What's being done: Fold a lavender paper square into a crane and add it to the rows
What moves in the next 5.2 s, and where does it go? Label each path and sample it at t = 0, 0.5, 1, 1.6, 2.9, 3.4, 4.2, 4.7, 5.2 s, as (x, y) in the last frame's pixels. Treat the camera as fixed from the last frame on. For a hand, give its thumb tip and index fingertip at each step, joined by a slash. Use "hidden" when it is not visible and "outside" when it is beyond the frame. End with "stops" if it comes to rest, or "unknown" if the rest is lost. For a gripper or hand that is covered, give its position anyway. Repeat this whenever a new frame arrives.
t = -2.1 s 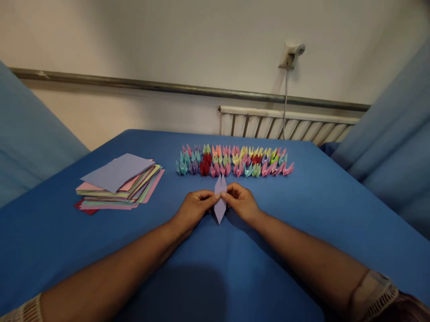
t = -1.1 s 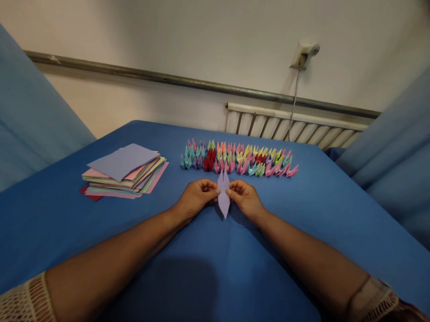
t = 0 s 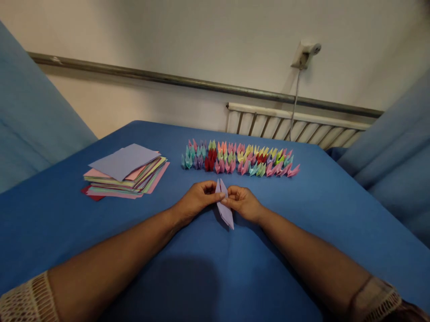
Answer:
lavender folded paper crane: (224, 203) (225, 197) (225, 192) (225, 190) (226, 196) (227, 195) (220, 192) (220, 193) (224, 195)
left hand: (226, 194)/(225, 192) (226, 190)/(221, 189) (222, 188)/(217, 185) (222, 195)/(223, 187) (225, 190)/(220, 187) (226, 194)/(226, 191) (222, 190)/(221, 194) (218, 189)/(217, 183) (221, 199)/(224, 192)
right hand: (221, 201)/(225, 200) (222, 194)/(229, 196) (228, 188)/(231, 181) (229, 190)/(226, 187) (228, 188)/(233, 181) (228, 186)/(233, 189) (226, 191)/(228, 186) (225, 190)/(232, 189) (229, 191)/(227, 187)

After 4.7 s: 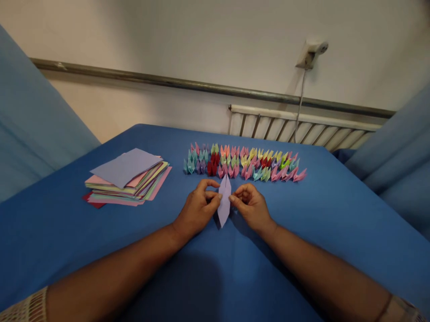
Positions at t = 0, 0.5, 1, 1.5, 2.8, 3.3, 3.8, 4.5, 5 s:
lavender folded paper crane: (224, 200) (229, 202) (229, 189) (227, 196) (226, 193) (226, 192) (233, 193) (229, 196) (228, 193)
left hand: (222, 196)/(221, 189) (226, 207)/(229, 199) (226, 197)/(221, 195) (229, 198)/(223, 201) (227, 200)/(225, 199) (228, 197)/(220, 198) (234, 205)/(227, 199) (233, 205)/(228, 197) (229, 199)/(222, 202)
right hand: (230, 197)/(237, 195) (233, 198)/(231, 194) (228, 200)/(233, 197) (228, 201)/(234, 206) (232, 198)/(231, 202) (231, 196)/(228, 200) (234, 199)/(233, 198) (232, 203)/(232, 202) (226, 202)/(228, 204)

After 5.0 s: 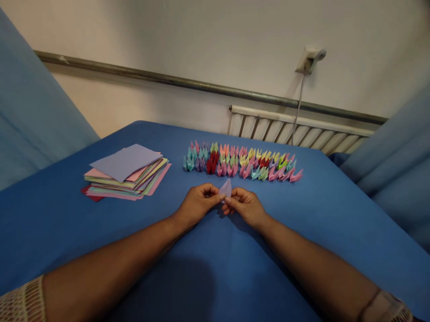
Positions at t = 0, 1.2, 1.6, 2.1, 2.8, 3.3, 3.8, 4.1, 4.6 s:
left hand: (227, 196)/(220, 199) (227, 197)/(220, 198) (227, 195)/(218, 195) (229, 200)/(223, 193) (229, 200)/(226, 192) (230, 201)/(228, 192) (231, 201)/(228, 193) stops
right hand: (224, 198)/(226, 201) (223, 202)/(227, 202) (225, 199)/(229, 201) (231, 196)/(232, 196) (232, 197)/(230, 194) (229, 200)/(231, 198) (232, 197)/(231, 196) stops

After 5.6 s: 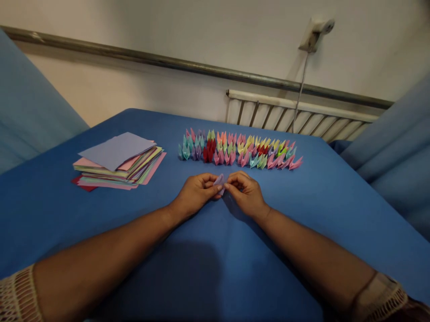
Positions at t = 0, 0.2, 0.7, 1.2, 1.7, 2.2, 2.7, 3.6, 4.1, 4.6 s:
lavender folded paper crane: (220, 183) (220, 183) (222, 184) (220, 188) (221, 188) (222, 194) (224, 198) (216, 181) (215, 181) (219, 179)
left hand: (226, 188)/(223, 184) (226, 187)/(223, 184) (223, 189)/(225, 188) (220, 191)/(226, 186) (221, 192)/(226, 186) (225, 196)/(226, 198) (231, 200)/(228, 200) (223, 183)/(221, 181) (222, 181)/(222, 180) (226, 189)/(224, 180)
right hand: (226, 185)/(227, 187) (227, 184)/(227, 186) (232, 181)/(227, 186) (226, 188)/(221, 188) (224, 190)/(220, 187) (224, 191)/(222, 192) (222, 189)/(223, 192) (221, 188)/(227, 189) (217, 194)/(221, 195) (221, 188)/(226, 194)

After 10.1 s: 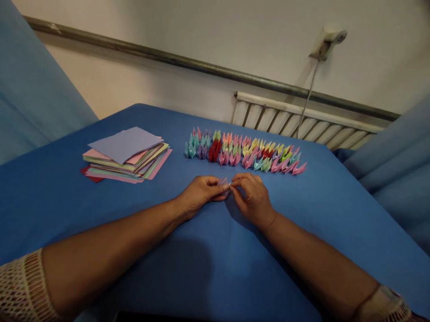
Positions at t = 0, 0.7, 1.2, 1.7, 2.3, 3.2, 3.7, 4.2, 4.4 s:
left hand: (232, 186)/(230, 189) (231, 186)/(229, 186) (231, 186)/(227, 185) (226, 181)/(225, 179) (231, 184)/(229, 184) (230, 184)/(231, 180) stops

